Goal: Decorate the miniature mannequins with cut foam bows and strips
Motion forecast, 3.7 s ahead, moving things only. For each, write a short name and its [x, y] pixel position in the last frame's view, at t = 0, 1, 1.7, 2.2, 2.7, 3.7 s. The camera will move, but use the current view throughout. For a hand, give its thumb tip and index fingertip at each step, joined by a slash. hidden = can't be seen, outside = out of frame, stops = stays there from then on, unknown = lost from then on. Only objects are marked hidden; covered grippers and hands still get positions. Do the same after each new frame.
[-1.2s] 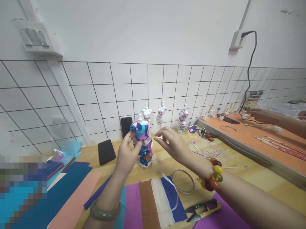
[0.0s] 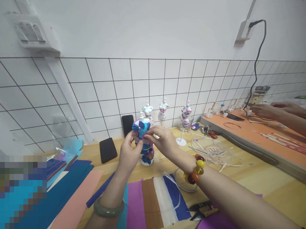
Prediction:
left hand: [143, 140]/[140, 129] [143, 138]/[140, 129] [142, 138]/[139, 130] [142, 138]/[139, 128] [142, 138]/[134, 126] [141, 161]/[139, 161]
right hand: [146, 136]/[146, 137] [147, 137]/[147, 137] [146, 135]/[146, 137] [148, 136]/[146, 135] [155, 141]/[152, 140] [198, 193]/[191, 189]

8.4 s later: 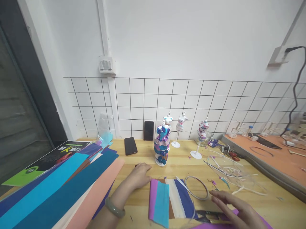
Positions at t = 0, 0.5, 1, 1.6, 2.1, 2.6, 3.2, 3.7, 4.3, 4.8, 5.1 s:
miniature mannequin in blue and purple striped dress: [162, 145] [162, 145] [161, 145] [158, 151] [156, 152] [156, 149] [158, 142] [157, 143] [161, 141] [162, 140] [159, 140]
left hand: [152, 178]/[153, 169] [153, 179]/[153, 170] [153, 176]/[153, 171] [148, 152]/[149, 157] [149, 155]/[144, 161] [146, 153]/[144, 158] [145, 157]/[148, 157] [146, 158]/[149, 157] unknown
right hand: [214, 201]/[210, 199] [174, 129]/[170, 123] [162, 123]/[165, 127] [157, 124]/[160, 129] [153, 124]/[156, 129] [154, 124]/[156, 127] [161, 117]/[163, 120] [161, 118]/[162, 121] [162, 118]/[165, 121] [160, 117]/[166, 121] [157, 116]/[163, 120]

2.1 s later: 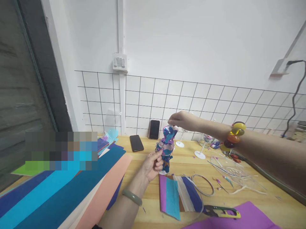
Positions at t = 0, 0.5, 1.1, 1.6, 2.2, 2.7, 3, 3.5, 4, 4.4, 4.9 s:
miniature mannequin in blue and purple striped dress: [166, 149] [166, 146] [166, 140] [165, 141] [170, 139] [171, 139] [166, 138] [160, 137] [165, 137] stops
left hand: [163, 151]/[157, 157] [159, 149]/[156, 154] [154, 153]/[156, 154] [155, 154]/[157, 154] unknown
right hand: [170, 121]/[171, 126] [169, 122]/[169, 124] [175, 116]/[175, 119] [174, 116]/[175, 120] [174, 116]/[176, 120] [172, 116]/[177, 120] [169, 114]/[174, 119] [164, 113]/[169, 118] [165, 117]/[169, 121] stops

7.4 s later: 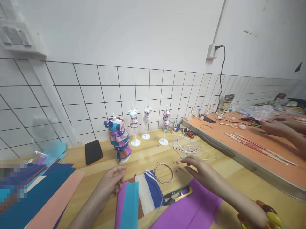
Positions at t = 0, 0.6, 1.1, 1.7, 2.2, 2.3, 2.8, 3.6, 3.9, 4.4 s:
dark blue strip: outside outside outside outside [124, 207] [138, 202] [159, 202] [151, 193] [148, 189] [144, 192]
left hand: [128, 170]/[127, 168] [125, 178]/[125, 185] [129, 195]/[128, 196] outside [127, 213]/[121, 223] [141, 212]/[135, 220] [163, 223]/[158, 223] [150, 201]/[143, 209] [141, 190]/[137, 195] [140, 191]/[135, 191]
right hand: [185, 167]/[179, 165] [162, 184]/[159, 188] [159, 210]/[153, 213] [160, 211]/[155, 215] [157, 217]/[152, 222] [156, 214]/[150, 215] [157, 199]/[159, 207] [161, 180]/[166, 191] [160, 182]/[164, 191] [159, 184]/[161, 194]

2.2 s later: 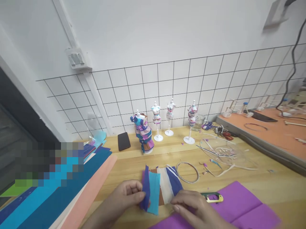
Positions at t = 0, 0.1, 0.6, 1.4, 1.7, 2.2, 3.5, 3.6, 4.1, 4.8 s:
dark blue strip: [146, 188] [158, 188] [178, 196] [171, 185] [168, 181] [164, 183] [170, 208] [166, 201] [167, 203] [171, 202]
left hand: [147, 193]/[143, 199] [160, 197]/[154, 201] [181, 214]/[176, 213] [168, 191]/[163, 196] [161, 180]/[157, 182] [160, 180]/[156, 179] [171, 200]/[166, 188] [171, 198]/[166, 187] [173, 200]/[167, 195] [169, 186]/[170, 201]
right hand: [175, 207]/[171, 210] [174, 204]/[169, 203] [176, 192]/[178, 200] [181, 176]/[186, 188] [180, 178]/[185, 188] [179, 179]/[181, 189] [173, 211]/[169, 214] [171, 210]/[172, 218] [171, 209]/[175, 222] [173, 203]/[181, 219]

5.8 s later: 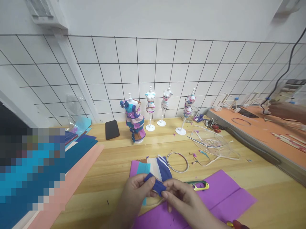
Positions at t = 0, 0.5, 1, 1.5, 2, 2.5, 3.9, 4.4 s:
dark blue strip: [156, 184] [160, 186] [161, 185] [159, 183] [165, 192] [163, 188] [156, 190] [157, 189]
left hand: [158, 178]/[160, 185] [158, 181]/[161, 191] [158, 181]/[159, 193] [158, 179]/[157, 183] [162, 187]/[162, 192] [160, 182]/[159, 191] [163, 189]/[162, 196] [164, 190]/[161, 189]
right hand: [161, 192]/[161, 194] [165, 193]/[162, 177] [165, 189]/[165, 175] [167, 182]/[167, 172] [169, 186]/[164, 177] [170, 184]/[166, 176] [167, 194]/[157, 189] [168, 192]/[160, 194]

